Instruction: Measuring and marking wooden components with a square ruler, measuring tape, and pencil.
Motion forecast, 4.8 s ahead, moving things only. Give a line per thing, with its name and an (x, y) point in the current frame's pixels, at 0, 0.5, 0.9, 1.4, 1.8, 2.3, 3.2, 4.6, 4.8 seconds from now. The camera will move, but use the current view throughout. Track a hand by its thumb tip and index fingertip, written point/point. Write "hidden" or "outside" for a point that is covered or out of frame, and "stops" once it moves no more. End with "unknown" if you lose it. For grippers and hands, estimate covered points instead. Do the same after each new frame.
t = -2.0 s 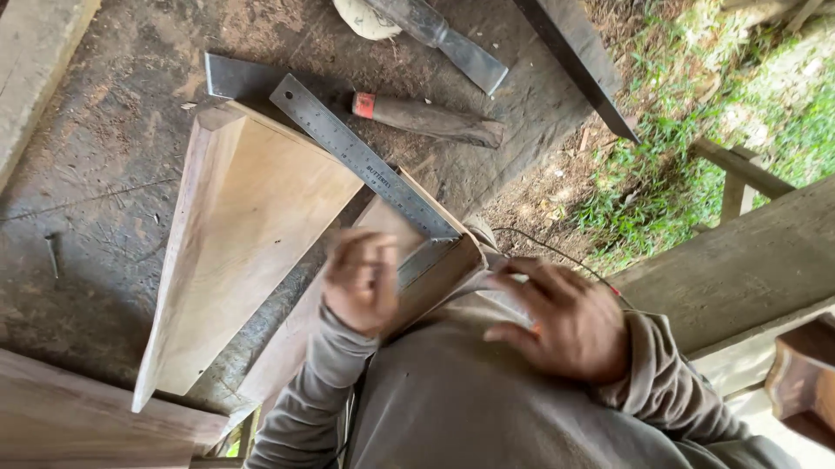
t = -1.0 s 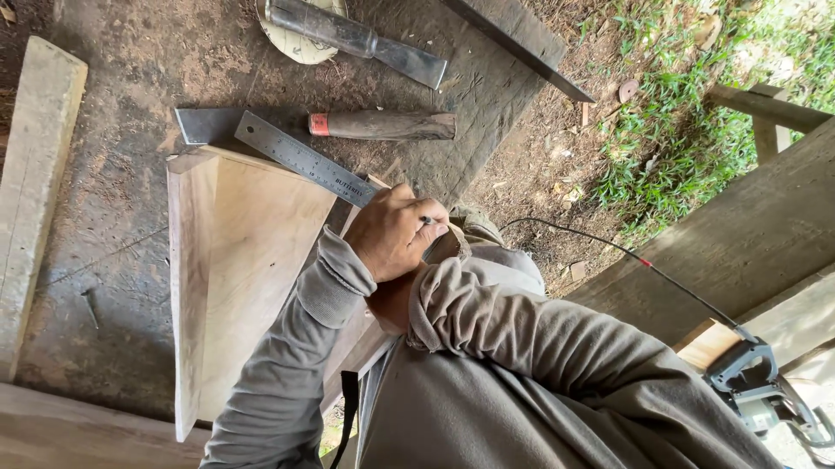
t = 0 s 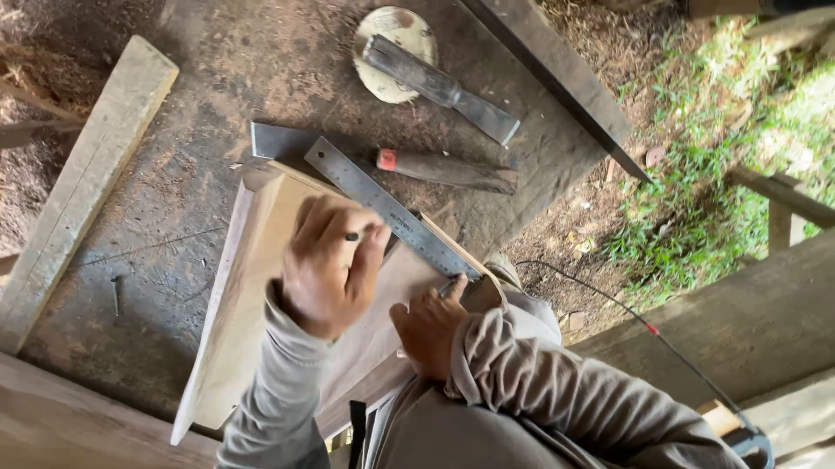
steel try square: (402, 224) (385, 221) (374, 223) (383, 235) (386, 230) (380, 220) (289, 266) stops
white pen with black ends: (352, 237) (371, 322) (379, 314) (387, 304) hidden hidden (369, 326) (257, 385) (274, 382)
silver and orange tape measure: hidden hidden (440, 289) (511, 240) (475, 247) (449, 249) (388, 345) (511, 188) (491, 179)
left hand: (378, 225)/(371, 223) (381, 315)/(371, 300) (412, 321)/(399, 297) (395, 316)/(395, 299) (405, 303)/(398, 293) (392, 291)/(368, 272) (382, 338)/(368, 323) (263, 384)/(265, 381) (277, 385)/(276, 381)
right hand: (405, 342)/(412, 325) (405, 358)/(410, 324) (421, 304)/(415, 279) (498, 245)/(494, 227) (458, 260)/(451, 243) (435, 265)/(420, 238) (392, 366)/(349, 318) (501, 204)/(501, 189) (482, 195)/(482, 179)

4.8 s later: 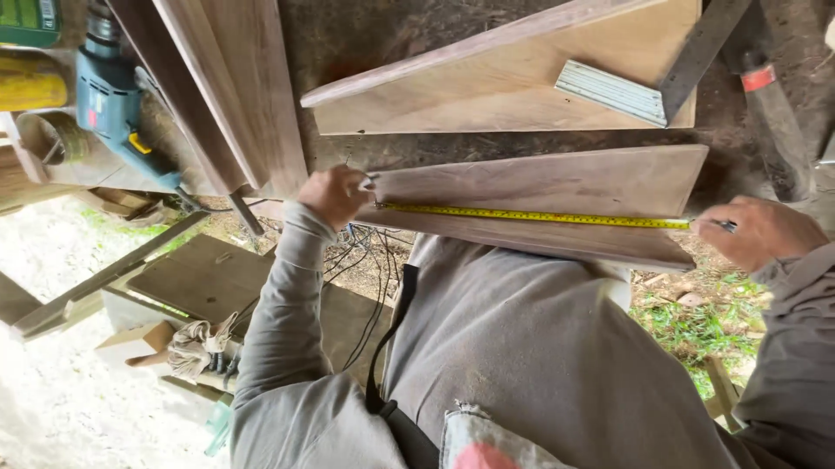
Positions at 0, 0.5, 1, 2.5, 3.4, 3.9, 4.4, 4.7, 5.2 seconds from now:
white pen with black ends: (365, 182) (360, 220) (361, 216) (293, 207) (320, 242) (327, 240) (325, 251) (324, 256) (319, 245)
silver and orange tape measure: (722, 225) (709, 250) (706, 252) (737, 244) (764, 249) (770, 255) (748, 219) (734, 236) (712, 247)
left hand: (368, 187)/(364, 184) (364, 222)/(364, 220) (366, 224)/(364, 217) (293, 206)/(299, 192) (328, 235)/(320, 230) (336, 234)/(329, 230) (329, 232)/(332, 226) (327, 251)/(336, 253) (317, 248)/(328, 245)
right hand: (703, 228)/(703, 220) (691, 253)/(696, 252) (688, 257)/(690, 257) (722, 257)/(712, 245) (735, 249)/(745, 241) (738, 255)/(750, 248) (727, 233)/(732, 221) (707, 243)/(713, 237) (686, 255)/(690, 249)

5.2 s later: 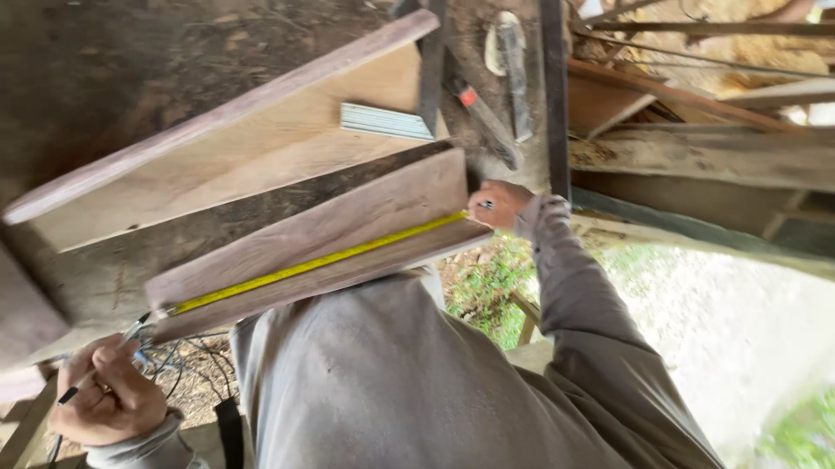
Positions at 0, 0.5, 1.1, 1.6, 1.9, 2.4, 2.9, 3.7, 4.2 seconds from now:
steel try square: (428, 98) (428, 98) (428, 98) (426, 68) (457, 145) (175, 194) outside (71, 200) (72, 189)
white pen with black ends: (102, 361) (23, 388) (86, 357) (90, 353) (70, 363) (122, 305) (20, 265) (113, 225) outside
silver and orange tape measure: (484, 205) (386, 212) outside outside stops
left hand: (100, 365)/(117, 354) (25, 374)/(66, 375) (95, 346)/(102, 360) (96, 340)/(104, 365) (80, 348)/(89, 367) (146, 312)/(139, 280) (78, 253)/(78, 246) (146, 234)/(137, 231) outside/(26, 326)
right hand: (472, 216)/(472, 211) (430, 188)/(434, 162) (211, 204)/(192, 145) (386, 119)/(378, 76) (453, 163)/(458, 120) (347, 249)/(346, 221) (203, 187)/(194, 156) (221, 243)/(200, 220) (218, 251)/(206, 235)

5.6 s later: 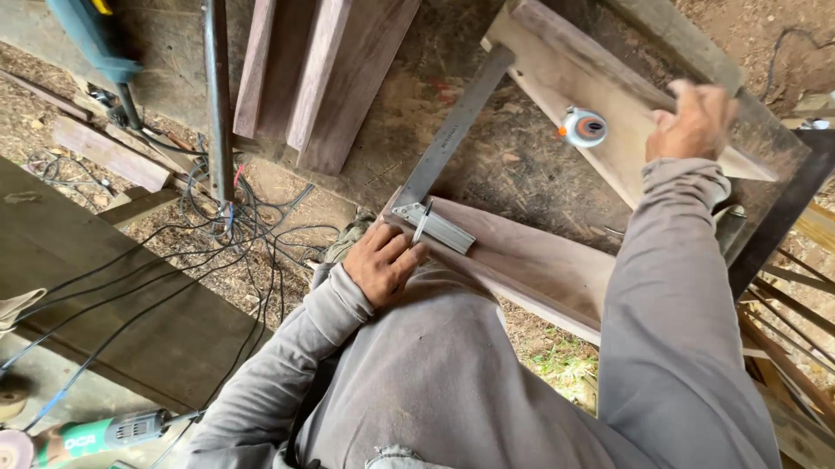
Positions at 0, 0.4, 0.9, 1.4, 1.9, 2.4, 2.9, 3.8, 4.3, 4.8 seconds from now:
steel try square: (441, 150) (471, 143) (458, 146) (457, 146) (456, 143) (466, 135) (476, 124) (438, 276) (431, 280) (430, 289)
white pen with black ends: (421, 224) (355, 188) (385, 209) (399, 203) (399, 207) (413, 184) (423, 97) (398, 155) (410, 185) (429, 180)
wide pale tapered wooden corner piece: (626, 98) (674, 108) stops
left hand: (413, 264)/(424, 246) (364, 205)/(357, 193) (388, 207)/(389, 198) (403, 209)/(405, 200) (407, 207)/(409, 201) (424, 182)/(428, 171) (441, 155)/(440, 142) (401, 218)/(414, 207) (427, 189)/(408, 193) (438, 188)/(418, 188)
right hand: (651, 116)/(663, 94) (460, 237)/(464, 210) (461, 229)/(464, 219) (459, 230)/(461, 221) (457, 228)/(460, 219) (461, 232)/(462, 221) (463, 229)/(464, 218) (437, 258)/(435, 218) stops

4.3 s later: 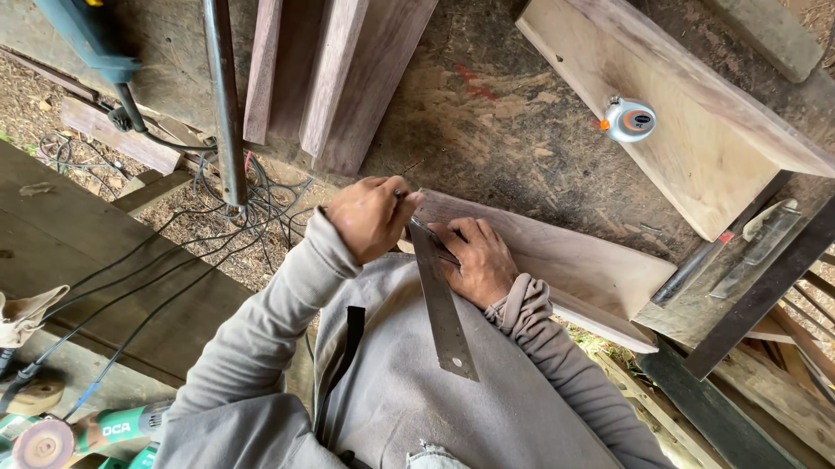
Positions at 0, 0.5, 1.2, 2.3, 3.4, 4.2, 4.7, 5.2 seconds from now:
steel try square: (437, 287) (437, 295) (438, 300) (459, 245) (481, 220) (398, 252) (400, 246) (400, 242)
white pen with black ends: (401, 195) (420, 187) (426, 186) (465, 183) (338, 186) (333, 290) (379, 247) (385, 245)
left hand: (418, 198)/(400, 203) (430, 194)/(410, 196) (435, 196)/(417, 200) (444, 242)/(446, 236) (409, 260)/(369, 226) (346, 275)/(345, 259) (376, 272)/(378, 256) (381, 272)/(383, 255)
right hand: (438, 262)/(431, 224) (440, 261)/(432, 226) (442, 255)/(433, 221) (435, 255)/(446, 220) (539, 235)/(537, 220) (439, 253)/(429, 216) (435, 251)/(425, 217) (431, 251)/(422, 218)

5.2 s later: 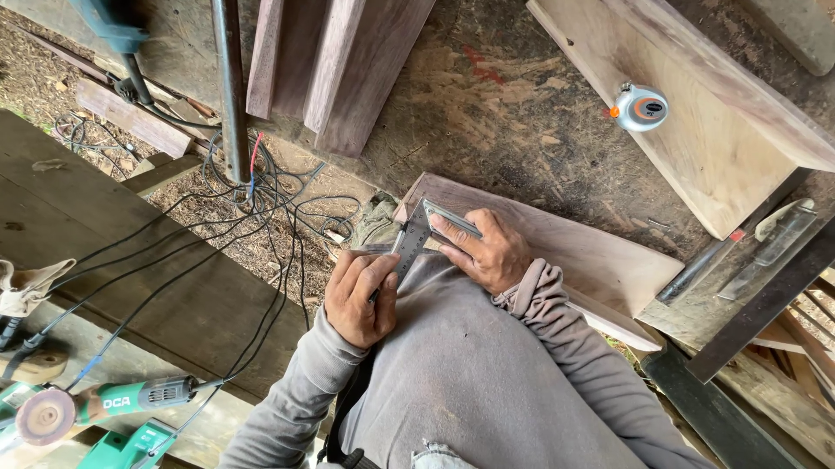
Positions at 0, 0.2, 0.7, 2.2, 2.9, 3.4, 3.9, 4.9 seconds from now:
steel try square: (412, 241) (413, 243) (442, 236) (601, 363) (574, 360) (579, 365) (563, 357) (550, 354)
white pen with black ends: (397, 245) (397, 246) hidden (583, 304) (584, 305) (590, 306) (602, 308) (652, 308)
left hand: (392, 272)/(394, 255) (392, 272)/(395, 255) (325, 250)/(339, 248) (578, 294)/(601, 299) (582, 302)/(603, 310) (587, 304)/(606, 313) (602, 309)/(614, 314) (652, 327)/(642, 320)
right hand: (443, 252)/(436, 219) (445, 254)/(437, 221) (484, 238)/(493, 199) (610, 335)/(635, 356) (580, 314)/(596, 324) (611, 316)/(596, 309) (560, 304)/(557, 304) (582, 308)/(585, 308)

